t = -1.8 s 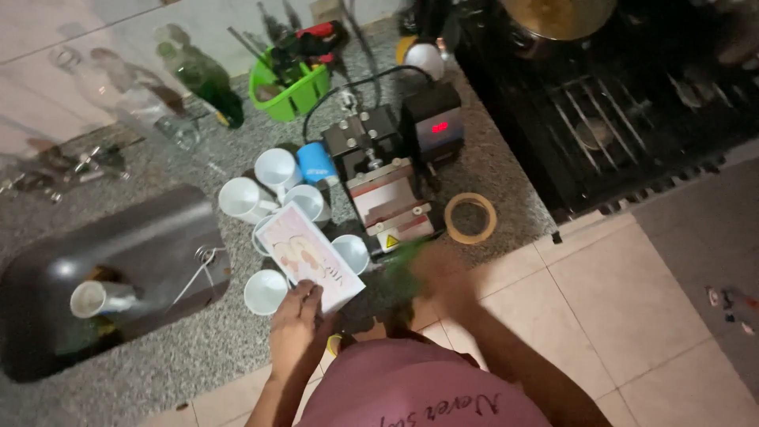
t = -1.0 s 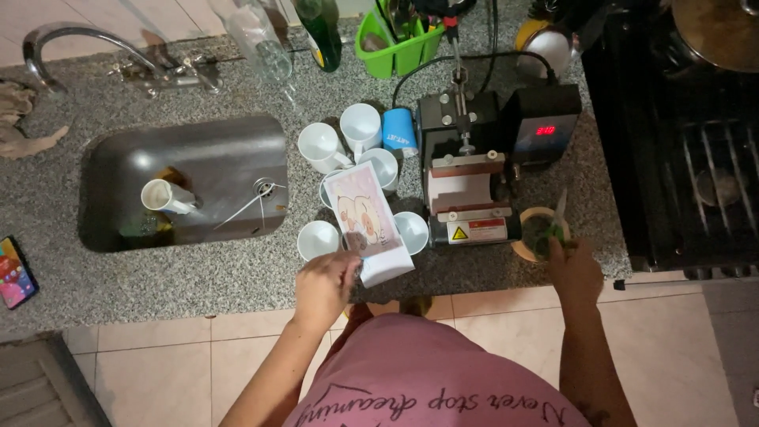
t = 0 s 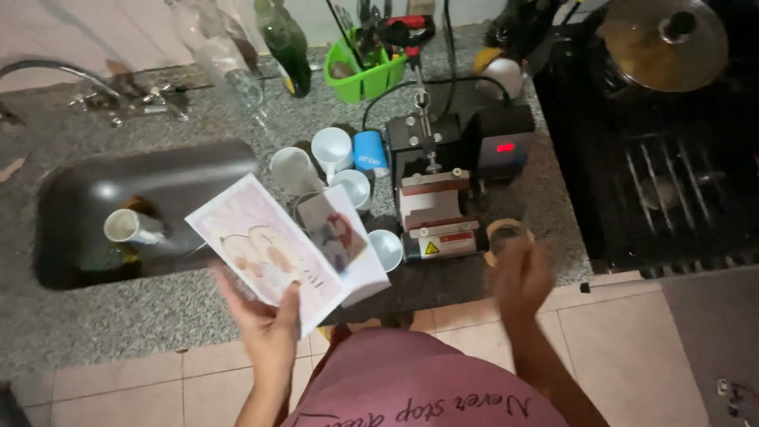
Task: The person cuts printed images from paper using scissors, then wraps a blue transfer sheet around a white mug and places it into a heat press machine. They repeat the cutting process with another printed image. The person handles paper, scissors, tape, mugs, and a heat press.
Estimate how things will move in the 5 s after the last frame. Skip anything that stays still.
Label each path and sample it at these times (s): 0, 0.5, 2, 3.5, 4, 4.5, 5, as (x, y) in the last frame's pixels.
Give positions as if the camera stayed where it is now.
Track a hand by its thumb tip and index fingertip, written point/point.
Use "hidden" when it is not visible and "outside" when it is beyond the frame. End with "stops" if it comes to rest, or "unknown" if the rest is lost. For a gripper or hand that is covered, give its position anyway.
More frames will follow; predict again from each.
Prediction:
green-handled scissors: (522, 237) (513, 251) (159, 343) (224, 306) (225, 302) (227, 298) (195, 305)
pink capybara print sheet: (268, 254) (270, 263) outside outside outside outside outside
left hand: (293, 289)/(216, 268) (299, 291)/(276, 260) (18, 364)/outside (35, 349)/outside (63, 351)/outside (78, 347)/outside (105, 352)/(15, 311)
right hand: (518, 243)/(504, 255) (509, 260)/(532, 275) (157, 390)/(209, 354) (230, 333)/(257, 330) (229, 329)/(270, 308) (228, 318)/(274, 307) (185, 327)/(234, 322)

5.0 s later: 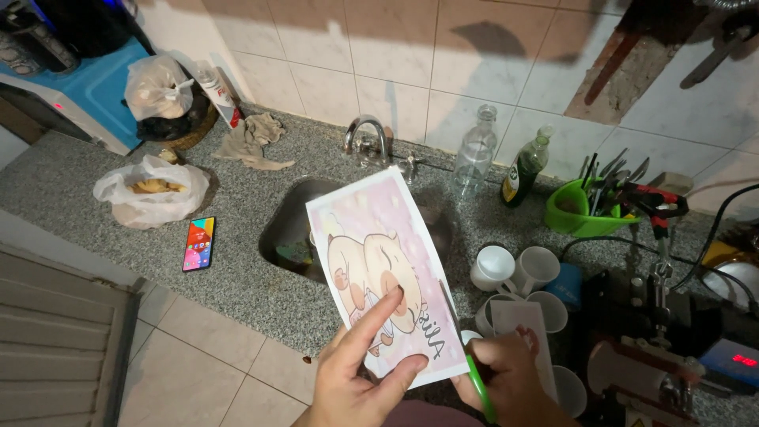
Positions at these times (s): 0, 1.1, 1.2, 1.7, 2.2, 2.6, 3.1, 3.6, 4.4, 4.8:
green-handled scissors: (467, 353) (469, 362) (468, 362) (468, 356) (468, 349) (471, 342) (473, 336) (465, 322) (425, 236) (486, 237)
pink capybara print sheet: (384, 279) (385, 313) (384, 314) (398, 324) (402, 320) (410, 329) (416, 335) (414, 329) (375, 316) (409, 189)
left hand: (421, 357)/(393, 296) (397, 331)/(362, 275) (396, 331)/(358, 275) (406, 337)/(374, 282) (408, 335)/(375, 281) (420, 347)/(391, 291) (431, 360)/(404, 298) (428, 354)/(400, 292) (375, 322)/(396, 309) (332, 249)/(286, 210)
right hand: (442, 365)/(478, 384) (441, 378)/(491, 387) (440, 382)/(486, 388) (439, 367)/(488, 380) (450, 361)/(496, 374) (446, 349)/(492, 369) (433, 357)/(456, 363) (430, 346)/(451, 343) (413, 267)/(418, 261) (446, 249)/(450, 242)

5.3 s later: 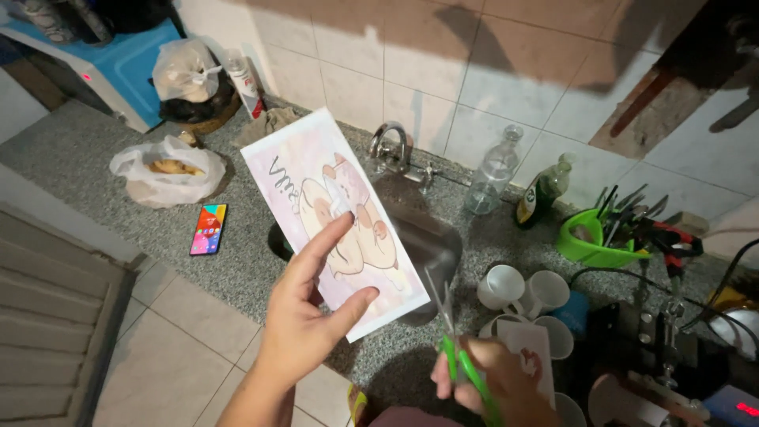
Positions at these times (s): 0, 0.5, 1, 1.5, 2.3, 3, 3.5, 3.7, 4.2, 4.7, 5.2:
green-handled scissors: (453, 344) (453, 373) (454, 378) (455, 377) (459, 368) (464, 369) (475, 387) (474, 386) (471, 387) (477, 388) (479, 380)
pink capybara print sheet: (334, 223) (349, 243) (349, 247) (343, 244) (347, 238) (368, 263) (389, 288) (388, 288) (383, 293) (396, 316) (408, 320)
left hand: (372, 292)/(345, 221) (383, 322)/(365, 243) (383, 324)/(364, 246) (383, 328)/(362, 250) (389, 329)/(366, 251) (408, 356)/(386, 275) (420, 375)/(403, 296) (420, 375)/(402, 299) (393, 342)/(361, 265) (394, 338)/(362, 269) (407, 343)/(379, 278)
right hand: (459, 377)/(442, 388) (442, 407)/(448, 407) (444, 414)/(449, 412) (441, 412)/(457, 413) (440, 393)/(482, 412) (445, 387)/(490, 405) (444, 379)/(486, 404) (446, 376)/(478, 402) (450, 382)/(497, 412) (443, 383)/(483, 400) (456, 368)/(501, 389)

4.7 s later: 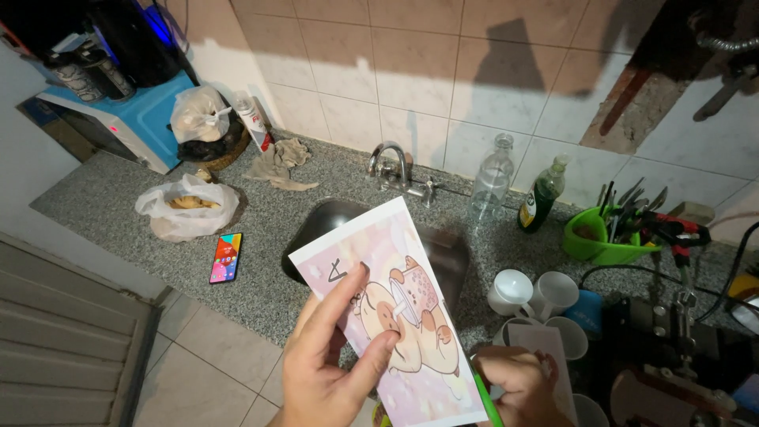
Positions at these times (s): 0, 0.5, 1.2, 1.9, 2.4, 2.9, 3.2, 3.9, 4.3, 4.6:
green-handled scissors: (480, 384) (483, 375) (487, 366) (491, 356) (484, 343) (458, 321) (415, 288) outside outside outside
pink capybara print sheet: (391, 316) (404, 319) (414, 319) (422, 322) (428, 324) (411, 314) (388, 302) (412, 280) outside outside
left hand: (391, 336)/(357, 274) (405, 342)/(374, 282) (425, 353)/(390, 293) (433, 372)/(406, 303) (434, 374)/(414, 303) (418, 346)/(393, 282) (384, 319)/(369, 266) (407, 313)/(404, 279) outside outside
right hand: (447, 381)/(488, 397) (459, 367)/(503, 383) (450, 348)/(486, 381) (439, 354)/(501, 382) (444, 344)/(470, 360) (434, 330)/(453, 348) (412, 302)/(427, 315) outside outside outside

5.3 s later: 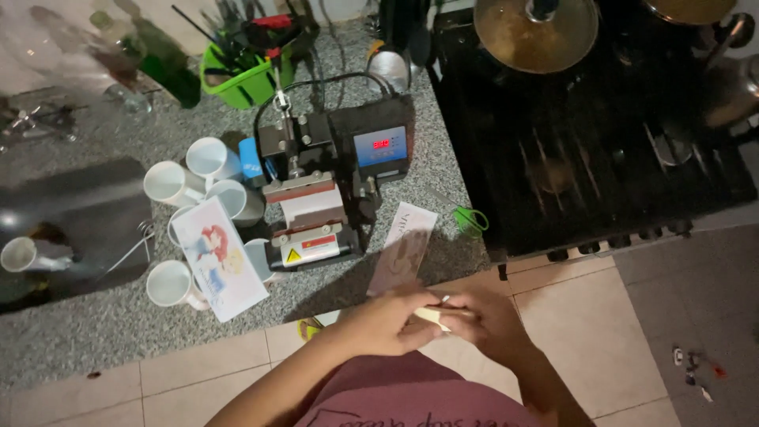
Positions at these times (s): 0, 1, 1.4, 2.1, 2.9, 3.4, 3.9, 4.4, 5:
masking tape roll: (441, 316) (222, 341) outside outside outside outside outside outside outside
left hand: (439, 332)/(442, 318) (281, 371)/(258, 358) (162, 419)/(131, 422) outside outside outside outside outside outside
right hand: (447, 318)/(445, 322) (325, 260)/(326, 282) (85, 424)/(121, 410) outside outside outside outside outside outside

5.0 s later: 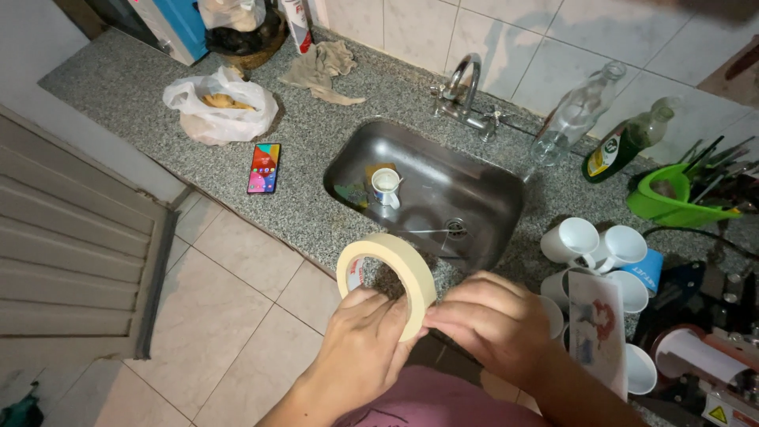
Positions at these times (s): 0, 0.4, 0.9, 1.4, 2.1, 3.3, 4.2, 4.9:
masking tape roll: (385, 285) (387, 288) (397, 291) (442, 311) outside outside outside outside
left hand: (420, 326)/(421, 297) (418, 329)/(419, 300) (428, 341)/(416, 314) (431, 317)/(448, 329) outside outside outside outside
right hand: (430, 321)/(426, 312) (429, 322)/(433, 309) (424, 333)/(429, 291) (453, 311)/(446, 318) outside outside outside outside

